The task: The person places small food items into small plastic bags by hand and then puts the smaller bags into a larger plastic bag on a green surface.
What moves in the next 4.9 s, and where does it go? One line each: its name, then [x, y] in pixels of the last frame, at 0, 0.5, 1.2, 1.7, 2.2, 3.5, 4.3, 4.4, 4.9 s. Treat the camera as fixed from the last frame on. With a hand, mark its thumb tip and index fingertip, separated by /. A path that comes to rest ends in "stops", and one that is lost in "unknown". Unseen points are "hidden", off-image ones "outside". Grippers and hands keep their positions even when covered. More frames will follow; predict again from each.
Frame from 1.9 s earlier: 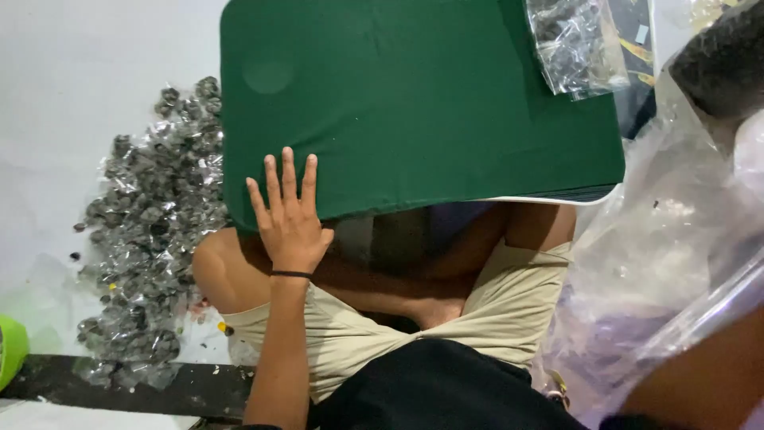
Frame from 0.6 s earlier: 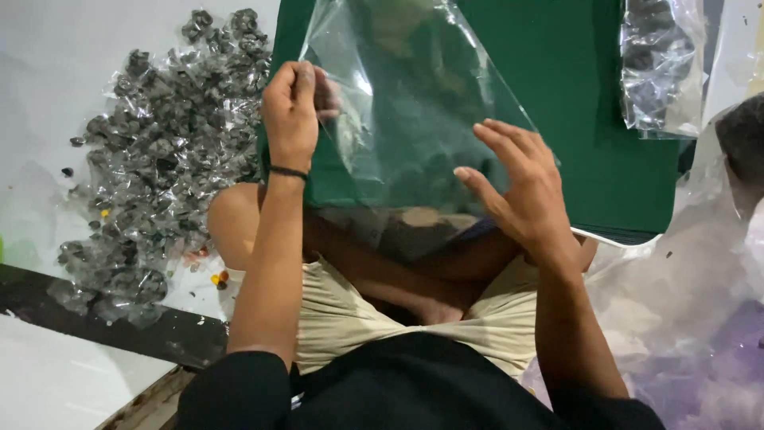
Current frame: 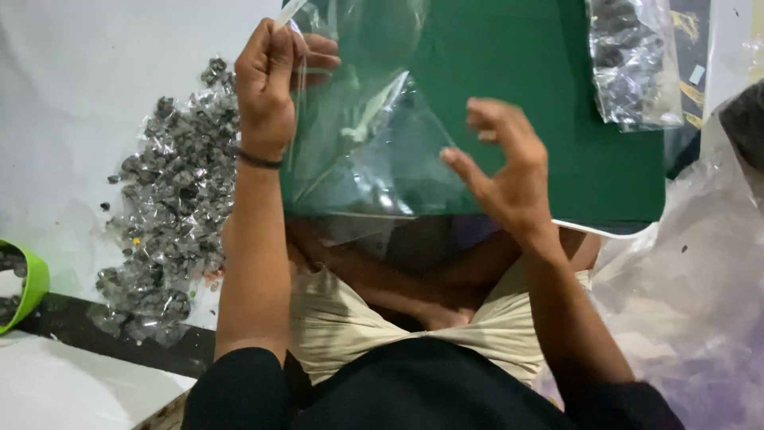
large clear plastic bag: [370, 113] [380, 135] [390, 127] [396, 120] [423, 96] [466, 79] [447, 84] [449, 87] [400, 110]
left hand: [286, 37]/[302, 58] [330, 44]/[327, 58] [382, 81]/[365, 49] [365, 111]/[322, 72] [391, 122]/[367, 103] [444, 43]/[410, 12] [436, 70]/[407, 33] [436, 72]/[411, 35] [194, 215]/[162, 216]
right hand: [445, 152]/[469, 106] [445, 26]/[445, 27] [477, 85]/[459, 94] [497, 103]/[491, 98] [517, 92]/[524, 83] [494, 148]/[483, 148] [505, 150]/[507, 138] [457, 163]/[459, 131] [461, 131]/[462, 114]

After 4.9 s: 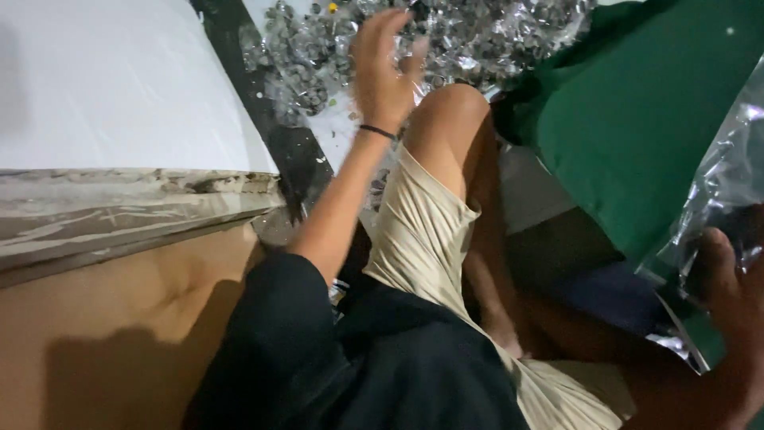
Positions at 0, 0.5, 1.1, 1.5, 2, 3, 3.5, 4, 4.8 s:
small clear packet of dark food pieces: hidden hidden [294, 88] [292, 95] [297, 106] [331, 133] [335, 127] [337, 121] [352, 103]
left hand: [424, 49]/[408, 20] [324, 106]/[285, 69] [312, 99]/[273, 73] [300, 86]/[289, 77] [294, 94]/[288, 80] [315, 126]/[312, 114] [312, 120]/[318, 108] [322, 120]/[326, 107] [351, 116]/[339, 85]
right hand: [714, 234]/[735, 221] [716, 234]/[733, 235] [721, 240]/[705, 230] [714, 236]/[699, 232] [711, 234]/[683, 244] [721, 237]/[700, 233] [745, 228]/[713, 238] [738, 217]/[716, 248] [724, 208]/[717, 251]

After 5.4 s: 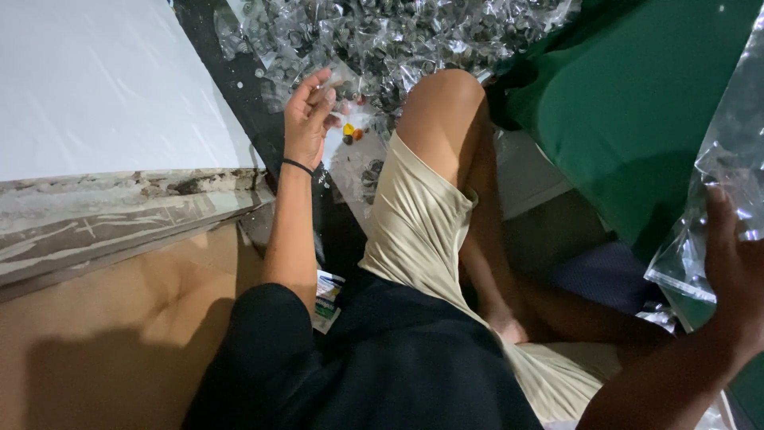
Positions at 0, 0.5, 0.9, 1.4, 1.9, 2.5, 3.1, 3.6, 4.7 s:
small clear packet of dark food pieces: [340, 87] [336, 92] [407, 178] [387, 177] [460, 177] [460, 179] [467, 176] [437, 151] [632, 128]
small clear packet of dark food pieces: hidden hidden hidden hidden [277, 74] [295, 69] [325, 62] [407, 98] [507, 89]
left hand: [334, 97]/[329, 74] [332, 87]/[328, 82] [419, 182]/[433, 173] [380, 156]/[377, 155] [290, 78]/[263, 72] [286, 54]/[283, 53] [308, 51]/[303, 40] [411, 87]/[413, 44] [514, 89]/[520, 49]

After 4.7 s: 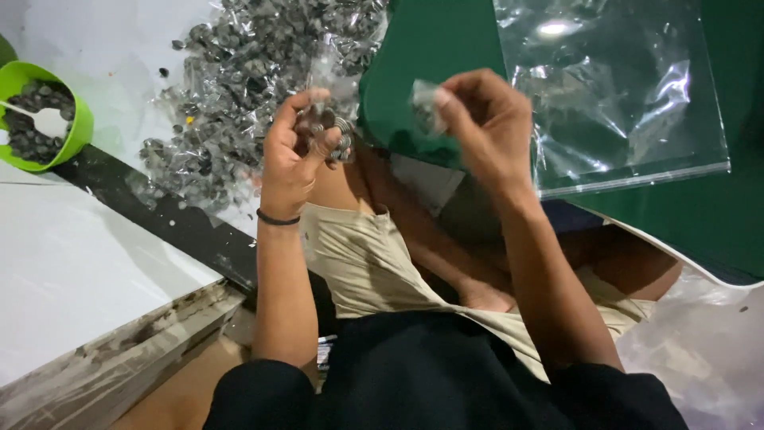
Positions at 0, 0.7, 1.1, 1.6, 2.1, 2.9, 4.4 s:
small clear packet of dark food pieces: [427, 110] [251, 145] hidden hidden hidden hidden hidden
small clear packet of dark food pieces: [328, 125] [180, 187] [151, 197] [199, 186] [213, 173] [242, 78] hidden
left hand: [331, 125]/[320, 91] [202, 196]/[173, 178] [175, 207]/[153, 199] [216, 199]/[190, 176] [221, 183]/[198, 164] [213, 185]/[207, 187] [253, 149]/[275, 139]
right hand: [430, 94]/[431, 88] [264, 143]/[249, 136] [260, 104]/[232, 77] [206, 125]/[198, 147] [223, 127]/[220, 156] [237, 93]/[240, 92] [276, 126]/[260, 115]

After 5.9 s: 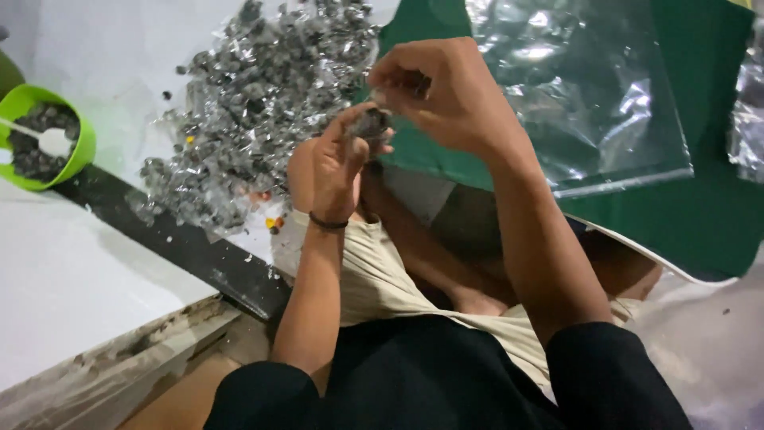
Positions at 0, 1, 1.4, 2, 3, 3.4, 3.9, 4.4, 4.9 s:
large clear plastic bag: [579, 72] [579, 72] [579, 72] [579, 72] [579, 72] [579, 72] [579, 72] [579, 72] [589, 91]
small clear packet of dark food pieces: [372, 119] [458, 131] [466, 127] [468, 132] [478, 133] [479, 120] [502, 114] [748, 165] [693, 198]
left hand: [364, 141]/[371, 110] [460, 136]/[461, 120] [461, 129]/[462, 120] [453, 119]/[456, 110] [469, 136]/[465, 102] [472, 133]/[464, 102] [494, 127]/[482, 96] [596, 205]/[612, 173] [580, 178]/[594, 162]
right hand: [382, 95]/[374, 79] [469, 135]/[478, 107] [482, 126]/[485, 112] [484, 123]/[486, 123] [500, 135]/[489, 123] [490, 139]/[497, 95] [508, 126]/[501, 114] [745, 185]/[758, 166] [676, 208]/[713, 188]

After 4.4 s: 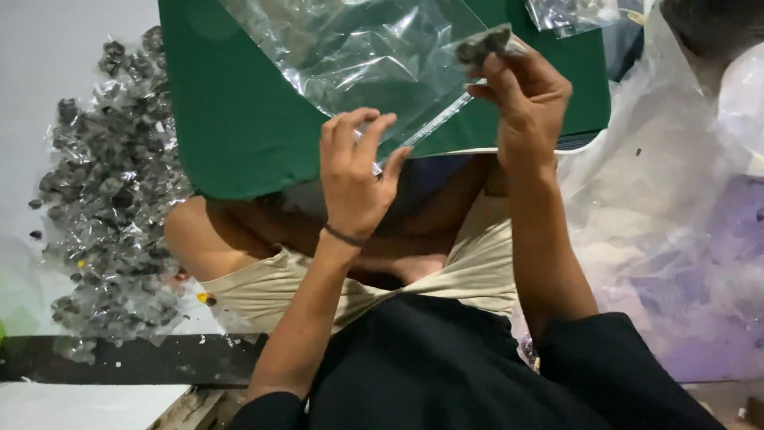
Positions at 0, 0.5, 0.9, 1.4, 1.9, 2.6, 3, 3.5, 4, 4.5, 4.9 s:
large clear plastic bag: [364, 48] [372, 40] [369, 35] [377, 32] [386, 29] [372, 23] [372, 24] [329, 31] [311, 31] [335, 29] [321, 35]
small clear packet of dark food pieces: [483, 49] [476, 95] [443, 114] [438, 96] [441, 88] [428, 57] [406, 59] [366, 55] [332, 29] [348, 3] [312, 9]
left hand: [404, 150]/[391, 118] [392, 127]/[388, 109] [390, 110]/[386, 114] [437, 109]/[429, 114] [436, 112]/[431, 112] [416, 135]/[393, 101] [409, 140]/[385, 103] [395, 140]/[369, 106] [376, 143]/[351, 105] [381, 145]/[357, 102] [386, 150]/[363, 103]
right hand: [491, 67]/[492, 45] [473, 110]/[482, 80] [447, 126]/[446, 95] [434, 97]/[428, 95] [440, 90]/[436, 88] [438, 66]/[430, 49] [410, 76]/[398, 60] [379, 109]/[360, 58] [340, 72]/[322, 26] [340, 40]/outside [333, 35]/outside

